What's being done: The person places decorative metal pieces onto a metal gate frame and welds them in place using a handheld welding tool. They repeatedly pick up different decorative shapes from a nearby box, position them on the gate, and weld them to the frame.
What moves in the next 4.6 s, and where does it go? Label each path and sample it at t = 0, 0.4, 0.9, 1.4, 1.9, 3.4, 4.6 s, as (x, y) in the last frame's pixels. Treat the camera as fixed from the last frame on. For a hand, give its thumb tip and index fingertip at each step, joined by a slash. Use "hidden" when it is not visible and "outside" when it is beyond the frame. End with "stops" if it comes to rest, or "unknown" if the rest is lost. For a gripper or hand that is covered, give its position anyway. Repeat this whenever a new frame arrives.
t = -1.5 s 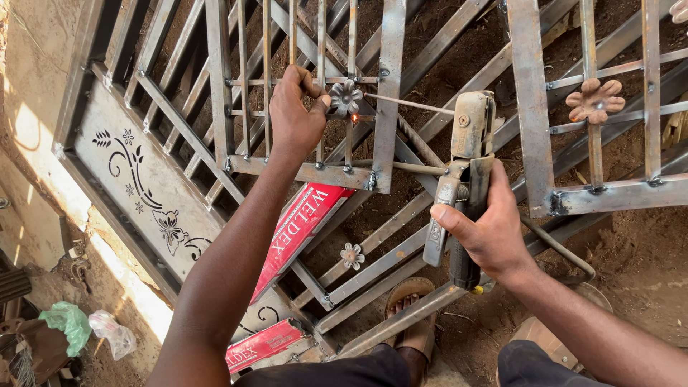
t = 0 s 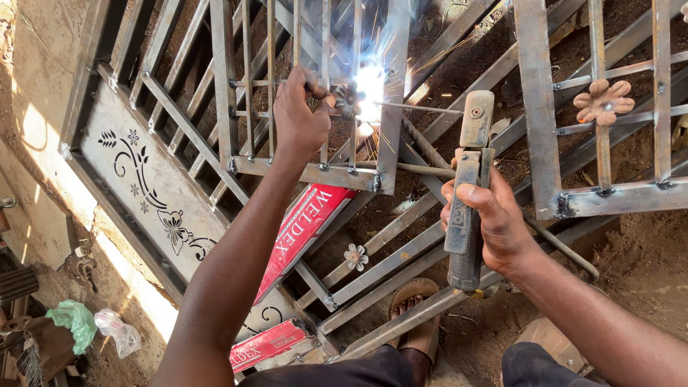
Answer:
welding electrode holder with rod: (470, 188) (471, 188) (487, 189) (493, 187) (498, 192) (363, 132) (288, 151)
silver metal flower ornament: (346, 100) (346, 99) (348, 99) (347, 97) (346, 99) (301, 69) (301, 69)
silver metal flower ornament: hidden hidden hidden hidden hidden (201, 122) (210, 91)
left hand: (330, 99)/(315, 90) (329, 99)/(315, 93) (328, 101)/(312, 88) (333, 103)/(313, 88) (333, 100)/(310, 84) (187, 124)/(191, 118) (193, 92)/(192, 85)
right hand: (464, 189)/(455, 163) (471, 181)/(454, 164) (483, 196)/(475, 160) (485, 198)/(479, 160) (485, 207)/(483, 164) (334, 170)/(366, 105) (261, 166)/(291, 132)

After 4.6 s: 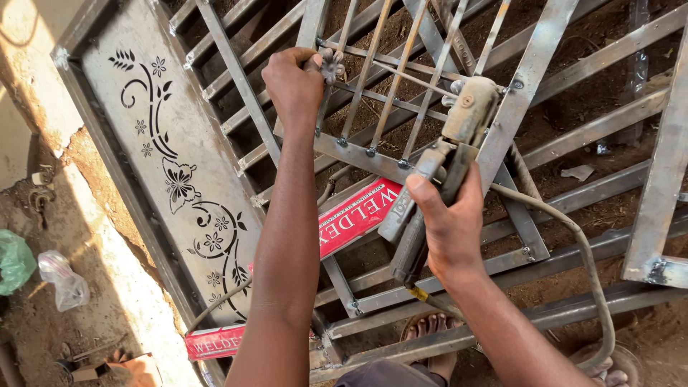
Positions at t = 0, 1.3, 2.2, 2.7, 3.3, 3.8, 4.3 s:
welding electrode holder with rod: (441, 177) (413, 159) (415, 159) (415, 159) (410, 158) (406, 158) (468, 149)
silver metal flower ornament: (330, 66) (332, 65) (334, 62) (331, 62) (331, 61) (331, 62) (334, 52)
left hand: (314, 58)/(315, 51) (316, 54)/(321, 50) (318, 54)/(318, 52) (319, 51)/(320, 50) (316, 51)/(317, 46) (318, 52)/(316, 50) (315, 44)/(317, 36)
right hand: (417, 183)/(438, 156) (392, 155)/(410, 134) (401, 148)/(405, 141) (406, 143)/(405, 137) (404, 140)/(401, 138) (403, 139)/(400, 136) (464, 141)/(469, 121)

